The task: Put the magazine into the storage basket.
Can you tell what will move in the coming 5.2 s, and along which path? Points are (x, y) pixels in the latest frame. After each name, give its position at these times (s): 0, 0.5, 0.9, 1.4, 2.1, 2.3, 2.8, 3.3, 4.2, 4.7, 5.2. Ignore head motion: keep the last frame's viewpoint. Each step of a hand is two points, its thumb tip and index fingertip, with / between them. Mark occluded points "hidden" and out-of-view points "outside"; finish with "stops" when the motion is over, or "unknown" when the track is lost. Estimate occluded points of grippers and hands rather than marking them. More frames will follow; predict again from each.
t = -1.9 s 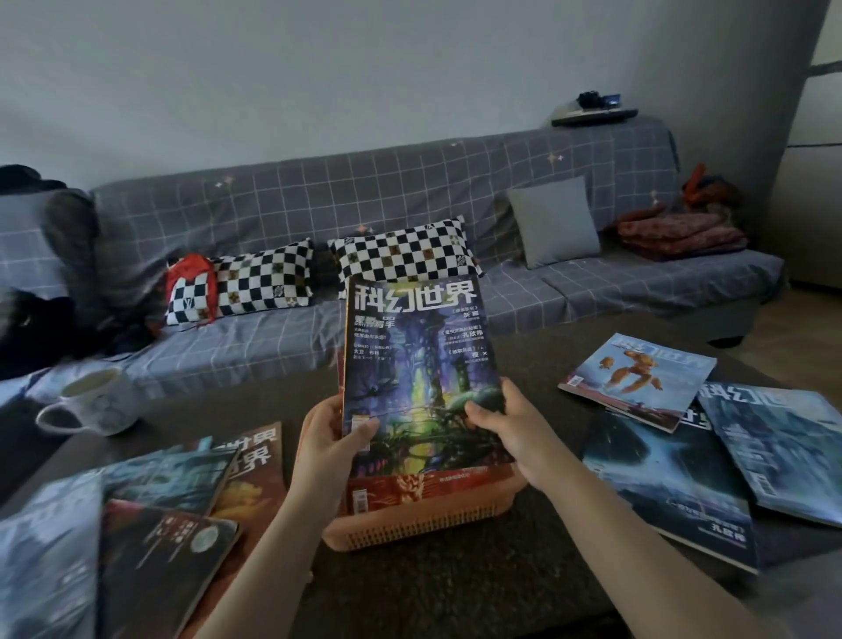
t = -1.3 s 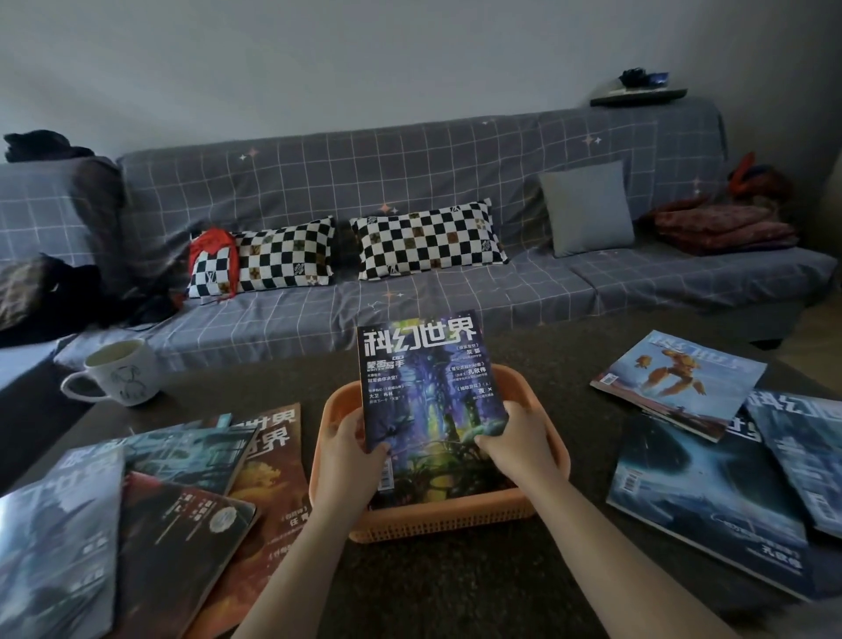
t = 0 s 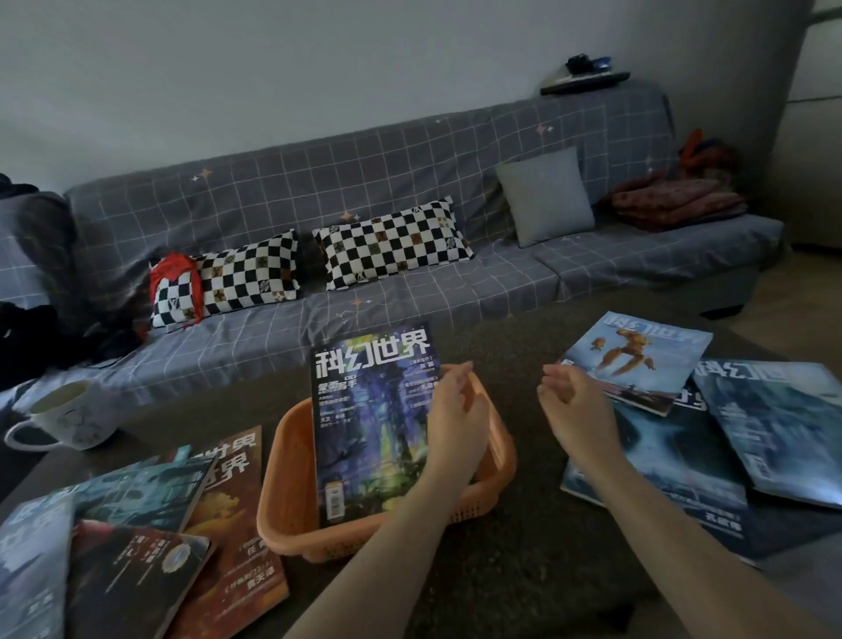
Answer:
light blue orange-robot magazine: (635, 356) (647, 348) (643, 352) (618, 355) (496, 341) (438, 350) (384, 403) (383, 414) stops
left hand: (477, 390)/(466, 357) (590, 363)/(577, 355) (589, 361)/(557, 352) (580, 363)/(554, 354) (445, 381)/(434, 386) (389, 404)/(381, 402) (352, 457)/(331, 445) (326, 451)/(331, 436) (350, 442)/(329, 421) (530, 447)/(519, 410) (605, 476)/(590, 452)
right hand: (539, 384)/(542, 363) (656, 379)/(672, 379) (653, 380)/(681, 377) (650, 391)/(672, 394) (546, 382)/(559, 369) (492, 388)/(507, 367) (434, 425)/(444, 394) (437, 426)/(444, 435) (437, 419)/(455, 399) (592, 441)/(590, 421) (702, 506)/(743, 499)

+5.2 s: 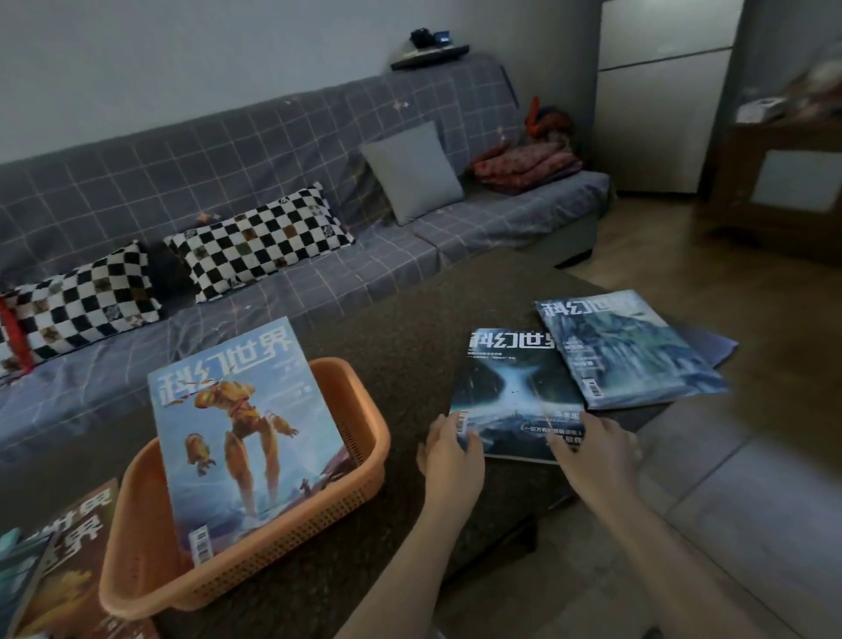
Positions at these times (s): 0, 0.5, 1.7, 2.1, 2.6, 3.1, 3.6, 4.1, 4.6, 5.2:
dark space cover magazine: (516, 391) (519, 391) (280, 383) (238, 415) (246, 430) (253, 428) (258, 426) (250, 427) stops
left hand: (473, 429)/(461, 410) (482, 409)/(462, 410) (222, 463)/(215, 460) (207, 477)/(186, 485) (189, 489)/(178, 471) (205, 478)/(215, 469) (214, 470)/(213, 459) (267, 443)/(237, 395) (511, 380)/(492, 355) (599, 369)/(569, 366)
right hand: (551, 432)/(582, 415) (546, 440)/(578, 420) (345, 422)/(363, 394) (290, 429)/(302, 388) (301, 428)/(304, 407) (297, 430)/(304, 430) (283, 422)/(321, 412) (320, 394)/(328, 364) (560, 364)/(562, 352) (632, 364)/(689, 353)

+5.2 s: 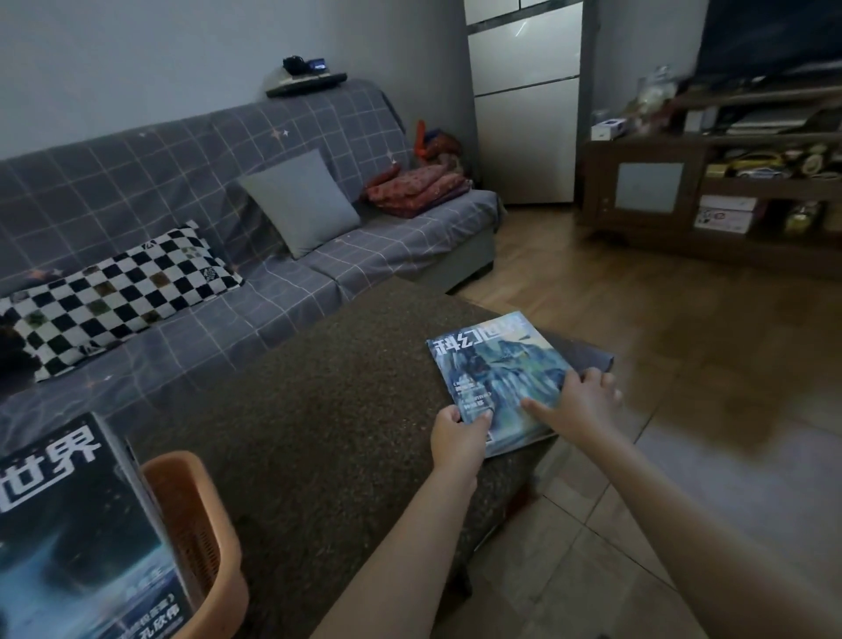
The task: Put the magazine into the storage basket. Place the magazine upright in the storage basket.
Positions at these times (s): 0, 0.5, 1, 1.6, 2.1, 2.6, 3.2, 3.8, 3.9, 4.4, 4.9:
blue-green waterfall cover magazine: (503, 378) (458, 403) (248, 420) (5, 569) (36, 585) stops
left hand: (486, 411)/(460, 408) (421, 446)/(418, 440) (167, 523)/(176, 502) outside outside outside outside outside outside unknown
right hand: (521, 396)/(572, 373) (480, 436)/(525, 423) (291, 460)/(356, 390) (61, 582)/(107, 496) (98, 566)/(115, 542) (95, 572)/(109, 538) outside outside outside outside outside

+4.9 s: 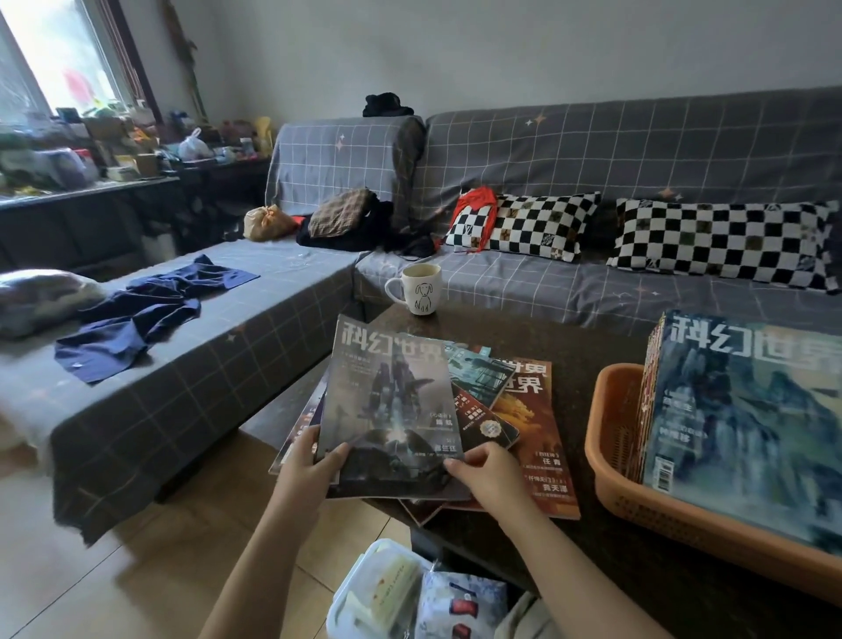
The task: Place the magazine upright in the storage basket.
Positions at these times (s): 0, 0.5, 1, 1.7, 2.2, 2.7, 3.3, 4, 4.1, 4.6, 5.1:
gray rocket cover magazine: (392, 411) (563, 368) (769, 402) (752, 423) (756, 424) stops
dark red cover magazine: (479, 426) (479, 426) (479, 426) (479, 426) (479, 426) (479, 426) (479, 426) (422, 436) (427, 430) (527, 384) (709, 399)
left hand: (350, 443)/(346, 427) (502, 408)/(501, 389) (705, 419)/(697, 400) (675, 423)/(651, 383) (687, 419)/(660, 386) (621, 417)/(608, 388) (437, 422)/(435, 409) (402, 447)/(386, 429) (400, 454)/(381, 434) (474, 402)/(461, 376) (643, 390)/(644, 361)
right hand: (444, 455)/(460, 459) (608, 421)/(612, 414) (830, 463)/(830, 456) (833, 468)/outside (838, 472)/(820, 452) (730, 431)/(742, 398) (502, 422)/(502, 400) (482, 437)/(480, 429) (490, 432)/(485, 423) (622, 419)/(615, 403) (793, 445)/(806, 415)

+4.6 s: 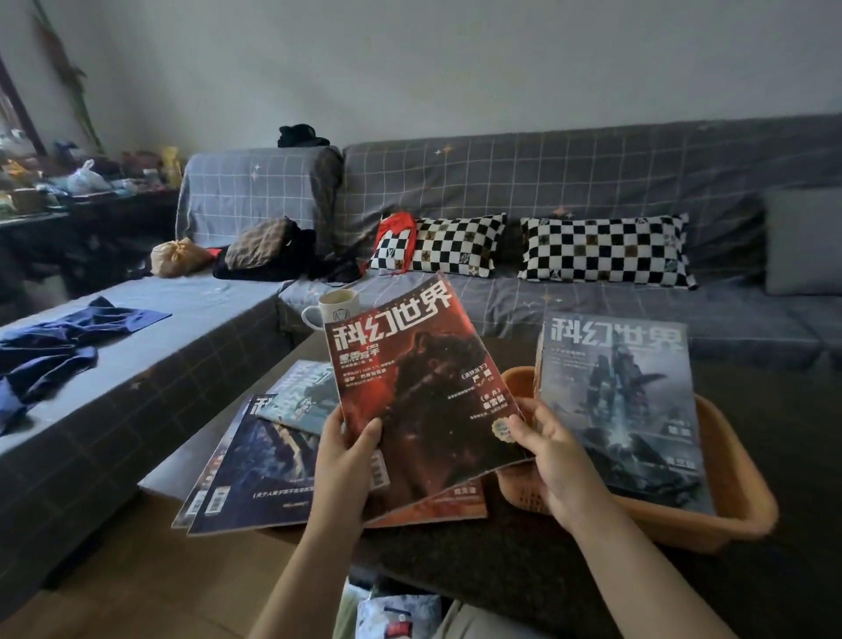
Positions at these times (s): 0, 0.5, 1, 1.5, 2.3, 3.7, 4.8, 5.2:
dark red cover magazine: (424, 395) (575, 390) (613, 401) (611, 409) (614, 396) stops
teal mech cover magazine: (303, 398) (303, 398) (303, 398) (303, 398) (303, 398) (338, 403) (415, 401) (584, 392)
left hand: (376, 419)/(364, 396) (522, 389)/(519, 363) (565, 391)/(546, 365) (559, 393)/(541, 369) (521, 382)/(512, 363) (333, 430)/(314, 425) (373, 432)/(371, 423) (509, 414)/(508, 400)
right hand: (506, 417)/(500, 403) (633, 419)/(645, 393) (665, 438)/(691, 411) (682, 433)/(671, 429) (648, 413)/(656, 379) (384, 417)/(412, 403) (466, 414)/(483, 398) (614, 421)/(630, 407)

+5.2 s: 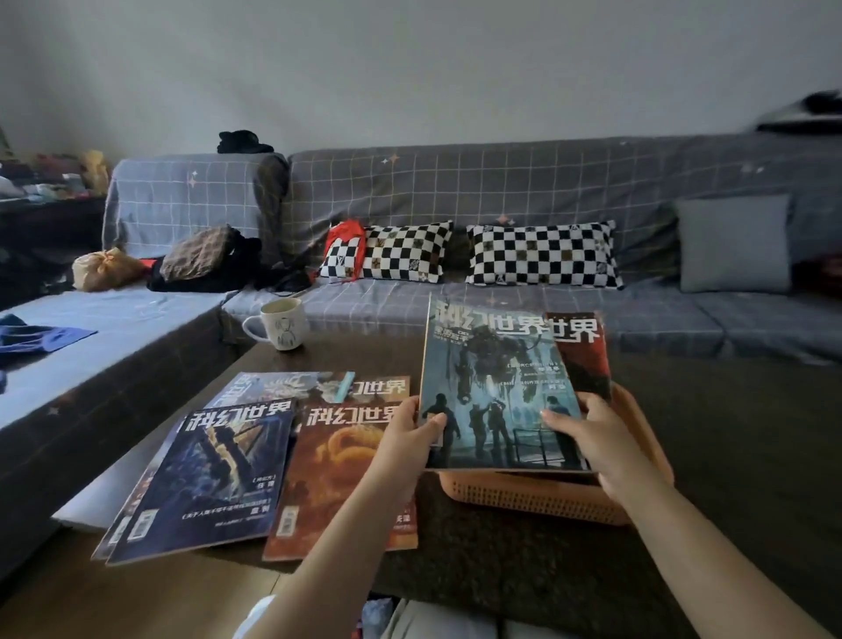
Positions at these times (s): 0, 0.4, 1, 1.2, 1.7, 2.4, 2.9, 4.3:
teal mech cover magazine: (497, 385) (563, 391) (548, 394) (548, 396) (548, 397) (547, 353) (546, 369) (543, 372)
left hand: (442, 412)/(442, 399) (507, 411)/(507, 402) (494, 412)/(480, 378) (501, 413)/(487, 388) (513, 381)/(500, 397) (506, 363)/(493, 339) (518, 374)/(490, 338) (521, 361)/(482, 324)
right hand: (536, 412)/(553, 398) (600, 422)/(623, 397) (582, 417)/(609, 380) (588, 419)/(602, 388) (569, 390)/(570, 396) (570, 371)/(584, 335) (571, 384)/(580, 348) (561, 381)/(578, 352)

